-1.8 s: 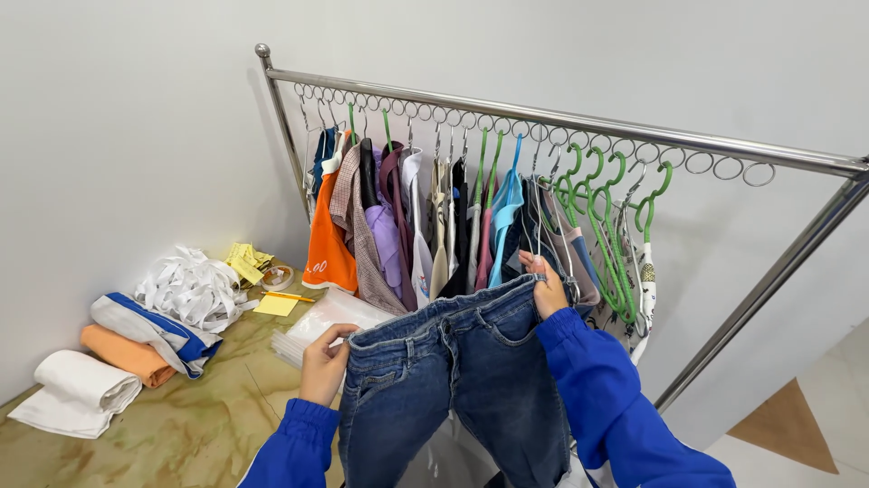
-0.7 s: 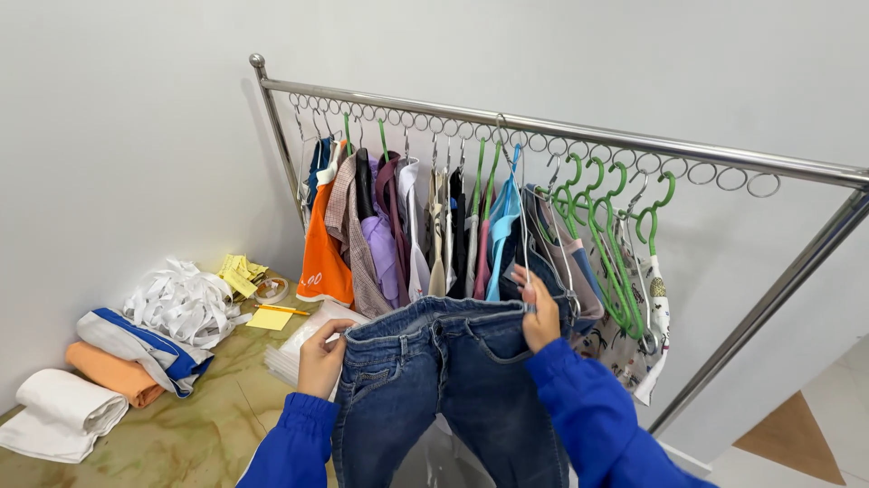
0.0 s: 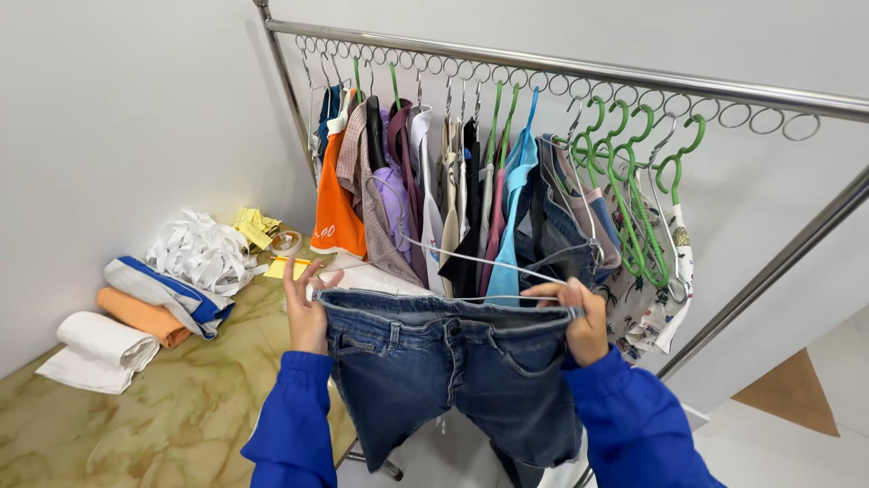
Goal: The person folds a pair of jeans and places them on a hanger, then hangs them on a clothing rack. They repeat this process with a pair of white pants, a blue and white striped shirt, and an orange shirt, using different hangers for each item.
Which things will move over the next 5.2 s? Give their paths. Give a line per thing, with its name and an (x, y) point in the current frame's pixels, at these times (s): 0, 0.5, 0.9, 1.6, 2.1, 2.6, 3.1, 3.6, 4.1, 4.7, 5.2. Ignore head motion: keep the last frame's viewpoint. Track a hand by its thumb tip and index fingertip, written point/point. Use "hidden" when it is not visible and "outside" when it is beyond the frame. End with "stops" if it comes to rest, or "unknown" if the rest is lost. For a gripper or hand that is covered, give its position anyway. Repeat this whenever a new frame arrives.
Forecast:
blue denim shorts: (455, 369) (444, 395) (441, 406) (420, 394) (418, 397) (418, 397) (423, 390) (453, 415) (458, 407) (452, 426) (470, 413)
silver wire hanger: (482, 274) (437, 320) (408, 347) (384, 331) (390, 299) (400, 290) (434, 296) (490, 310) (500, 307) (485, 332) (501, 311)
left hand: (317, 282)/(288, 259) (317, 278)/(336, 290) (333, 288)/(344, 307) (303, 304)/(318, 317) (275, 307)/(289, 310) (259, 312)/(289, 318) (308, 314)/(317, 322) (367, 355)/(375, 337) (377, 365)/(391, 342) (393, 411)/(413, 384) (382, 337)/(385, 324)
right hand: (573, 275)/(560, 316) (513, 328)/(544, 352) (501, 373)/(499, 371) (507, 329)/(503, 312) (515, 327)/(501, 318) (549, 319)/(536, 307) (518, 308)/(526, 310) (492, 274)/(501, 299) (504, 262)/(513, 288) (487, 286)/(501, 310) (506, 280)/(516, 296)

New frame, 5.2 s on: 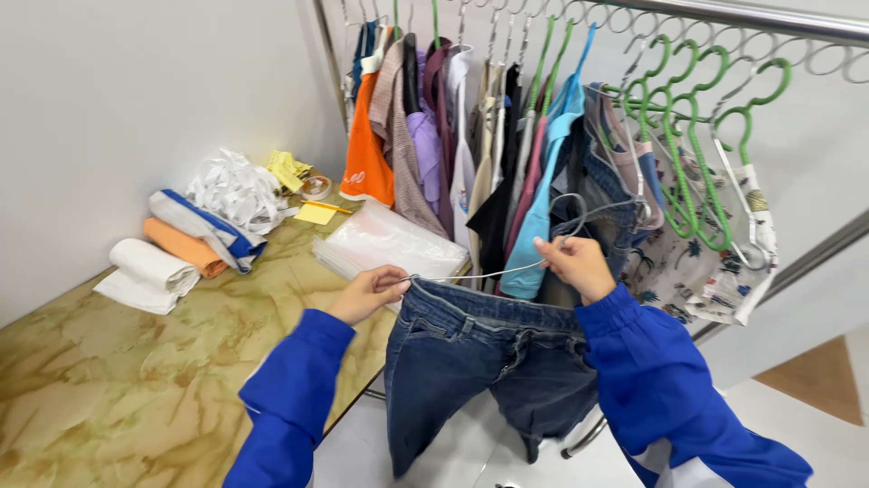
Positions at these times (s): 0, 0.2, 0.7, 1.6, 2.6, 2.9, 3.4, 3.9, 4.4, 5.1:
blue denim shorts: (489, 366) (515, 354) (572, 381) (570, 280) (541, 225) (537, 225) (539, 224) (542, 231) (558, 234) (583, 224)
silver wire hanger: (530, 271) (537, 282) (603, 283) (625, 196) (579, 133) (579, 133) (580, 136) (577, 147) (586, 131) (596, 116)
left hand: (407, 286)/(410, 275) (428, 277)/(422, 277) (496, 240)/(492, 246) (559, 178)/(534, 164) (528, 173)/(517, 186) (526, 175)/(513, 189) (523, 176)/(512, 188) (523, 178)/(516, 191) (572, 179)/(558, 176) (575, 182)/(568, 164)
right hand: (538, 240)/(547, 258) (548, 271)/(555, 281) (630, 283)/(608, 275) (613, 155)/(600, 153) (585, 90)/(573, 90) (587, 95)/(575, 94) (590, 95)/(577, 95) (586, 106)/(575, 108) (597, 124)/(590, 141) (608, 177)/(613, 154)

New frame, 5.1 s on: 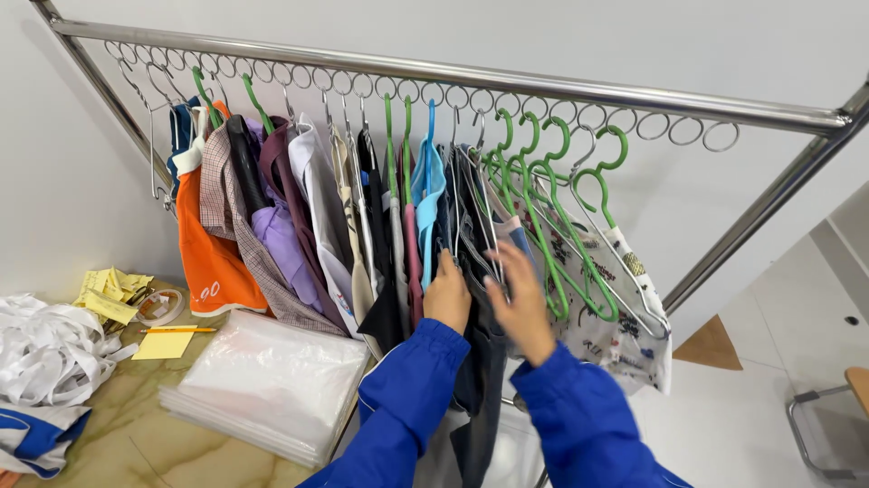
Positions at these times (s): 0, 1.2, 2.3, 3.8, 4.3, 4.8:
blue denim shorts: (475, 332) (443, 327) stops
left hand: (456, 273)/(444, 252) outside outside outside outside outside
right hand: (487, 279)/(485, 252) outside outside/(107, 476) outside outside/(132, 473) outside/(151, 480)

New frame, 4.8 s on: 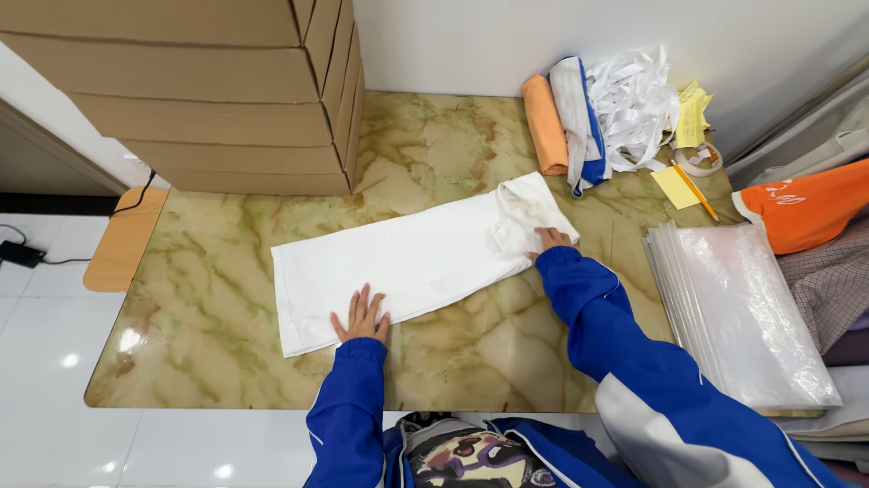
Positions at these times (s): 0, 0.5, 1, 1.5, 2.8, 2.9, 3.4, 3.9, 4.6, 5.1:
white T-shirt: (424, 262) (424, 302) (458, 321) (692, 452) outside outside outside outside outside outside
left hand: (387, 315)/(384, 295) (412, 311)/(397, 291) (559, 365)/(545, 350) outside/(721, 436) outside (752, 458)/(715, 465) (838, 442)/(804, 437) outside/(792, 470) (839, 425)/(817, 426) (825, 470)/(806, 456)
right hand: (526, 254)/(534, 228) (569, 323)/(597, 313) (591, 379)/(584, 360) outside/(783, 469) outside outside outside outside outside outside

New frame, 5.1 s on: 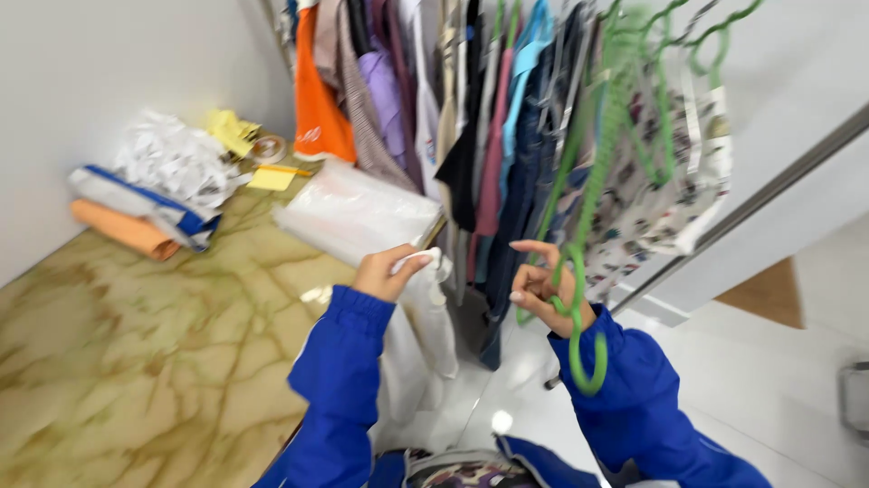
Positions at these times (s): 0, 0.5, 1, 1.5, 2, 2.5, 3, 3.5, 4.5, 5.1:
white T-shirt: (418, 339) (400, 372) (409, 379) (427, 355) (444, 364) (451, 368) (462, 340) (472, 351) (520, 320) (481, 342)
green plastic hanger: (577, 217) (533, 195) (580, 218) (446, 284) (459, 290) (468, 282) (493, 264) (517, 266) (541, 265) (508, 272)
left hand: (427, 258)/(423, 260) (426, 305)/(418, 299) (429, 305)/(427, 300) (379, 279)/(376, 273) (400, 317)/(419, 308) (395, 338)/(387, 330) (403, 290)/(397, 282) (365, 286)/(362, 287) (374, 269)/(375, 266) (452, 295)/(442, 288)
right hand: (511, 294)/(517, 244) (533, 232)/(510, 277) (556, 237)/(536, 272) (470, 287)/(482, 317) (505, 247)/(515, 274) (511, 240)/(530, 262) (532, 245)/(543, 272) (529, 239)/(561, 256) (542, 245)/(558, 262) (502, 256)/(526, 271)

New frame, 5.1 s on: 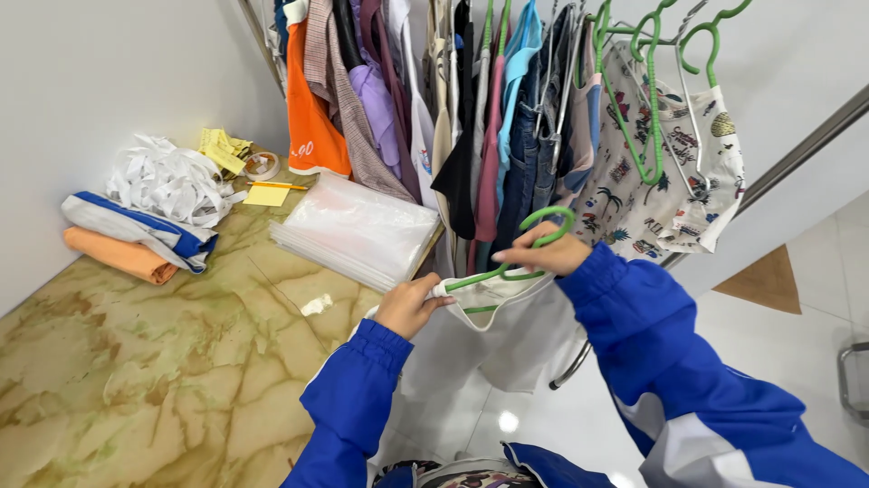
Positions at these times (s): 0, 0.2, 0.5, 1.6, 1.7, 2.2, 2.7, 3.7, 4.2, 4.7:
white T-shirt: (482, 346) (464, 339) (472, 333) (637, 299) (627, 269) (548, 250) (568, 284) (567, 296) (559, 286) (579, 281)
green plastic hanger: (505, 275) (493, 265) (485, 259) (624, 153) (623, 139) (613, 68) (631, 115) (576, 159) (581, 144) (619, 144)
left hand: (451, 301)/(440, 294) (434, 287)/(427, 274) (429, 269)/(412, 258) (546, 242)/(540, 246) (543, 231)/(538, 238) (495, 199)/(495, 211) (503, 206)/(503, 219) (526, 201)/(523, 212) (506, 194)/(504, 205) (509, 200)/(510, 212)
right hand: (498, 259)/(523, 272) (528, 287)/(522, 256) (601, 311)/(593, 297) (659, 240)/(654, 218) (652, 214)/(648, 193) (605, 147)/(610, 132) (608, 195)/(618, 184) (584, 215)/(586, 192) (571, 192)/(616, 155) (610, 198)/(640, 166)

